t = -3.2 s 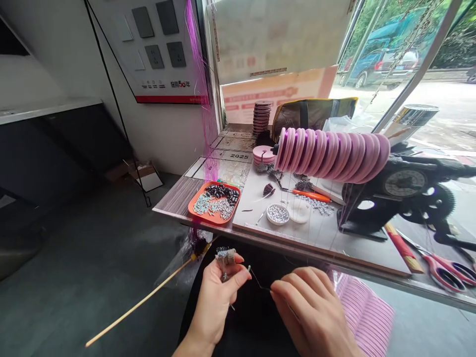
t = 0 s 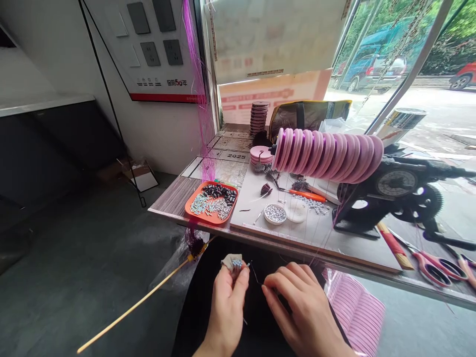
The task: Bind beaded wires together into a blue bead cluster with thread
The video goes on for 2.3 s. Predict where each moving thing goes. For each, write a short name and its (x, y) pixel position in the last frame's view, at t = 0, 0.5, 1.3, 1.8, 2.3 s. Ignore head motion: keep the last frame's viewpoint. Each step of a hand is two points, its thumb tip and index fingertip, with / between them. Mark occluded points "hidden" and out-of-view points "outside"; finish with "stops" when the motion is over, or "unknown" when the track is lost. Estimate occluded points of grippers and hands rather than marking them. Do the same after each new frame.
blue bead cluster on wires: (237, 265) (246, 288) (226, 250) (239, 259) (239, 263)
thin bent metal wire: (257, 281) (260, 274) (258, 279) (253, 279) (259, 268)
left hand: (248, 268)/(246, 272) (256, 280)/(259, 285) (229, 246)/(227, 257) (249, 261)/(245, 275) (253, 266)/(250, 273)
right hand: (270, 284)/(268, 297) (272, 276)/(269, 289) (280, 285)/(275, 297) (273, 281)/(267, 292) (275, 272)/(270, 283)

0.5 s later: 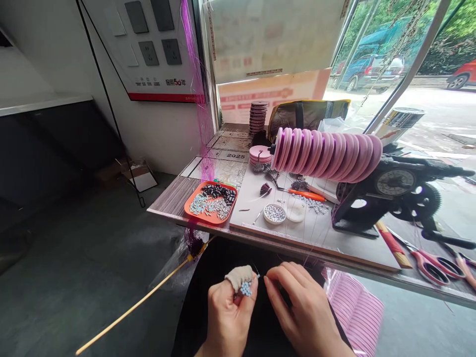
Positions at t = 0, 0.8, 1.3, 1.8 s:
blue bead cluster on wires: (245, 289) (226, 251) (239, 259) (239, 264)
left hand: (256, 280)/(259, 286) (228, 246)/(227, 257) (249, 262)/(245, 275) (253, 267)/(250, 273)
right hand: (272, 276)/(269, 289) (279, 286)/(275, 297) (272, 281)/(267, 292) (274, 272)/(270, 283)

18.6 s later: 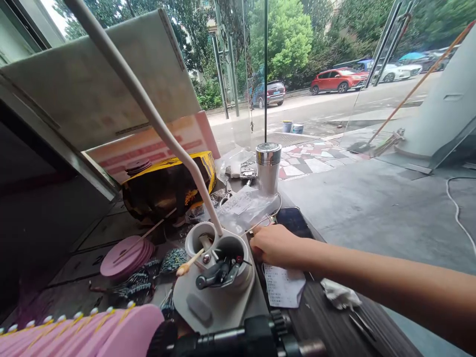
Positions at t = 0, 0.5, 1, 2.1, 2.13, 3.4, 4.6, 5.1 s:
right hand: (266, 254)/(261, 256) (248, 251)/(253, 246) unknown

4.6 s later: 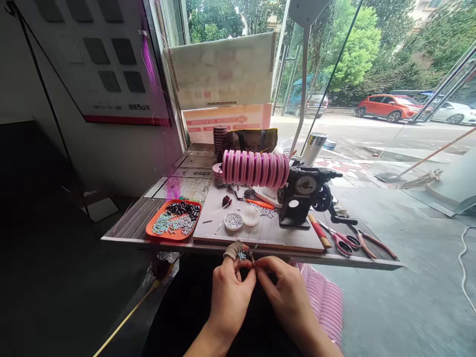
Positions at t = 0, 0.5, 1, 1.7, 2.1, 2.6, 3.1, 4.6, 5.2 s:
blue bead cluster on wires: (242, 256) (238, 251) (237, 254) (240, 257) (248, 266) (252, 268) (240, 257) (234, 252) (253, 267)
beige cloth finger wrap: (253, 260) (254, 264) (254, 270) (259, 286) (258, 286) (261, 290) (260, 288) (259, 283) (278, 304)
left hand: (251, 267)/(250, 258) (250, 269)/(248, 263) (252, 272)/(247, 257) (259, 273)/(253, 253) (253, 274)/(255, 255) (255, 276)/(258, 257) (261, 274)/(251, 252) (257, 266)/(246, 239) (279, 294)/(265, 247)
right hand: (261, 268)/(254, 272) (265, 270)/(257, 277) (263, 275)/(257, 284) (262, 283)/(263, 284) (259, 279)/(260, 287) (259, 279)/(263, 296) (267, 289)/(265, 296) (261, 289)/(252, 286) (280, 294)/(276, 313)

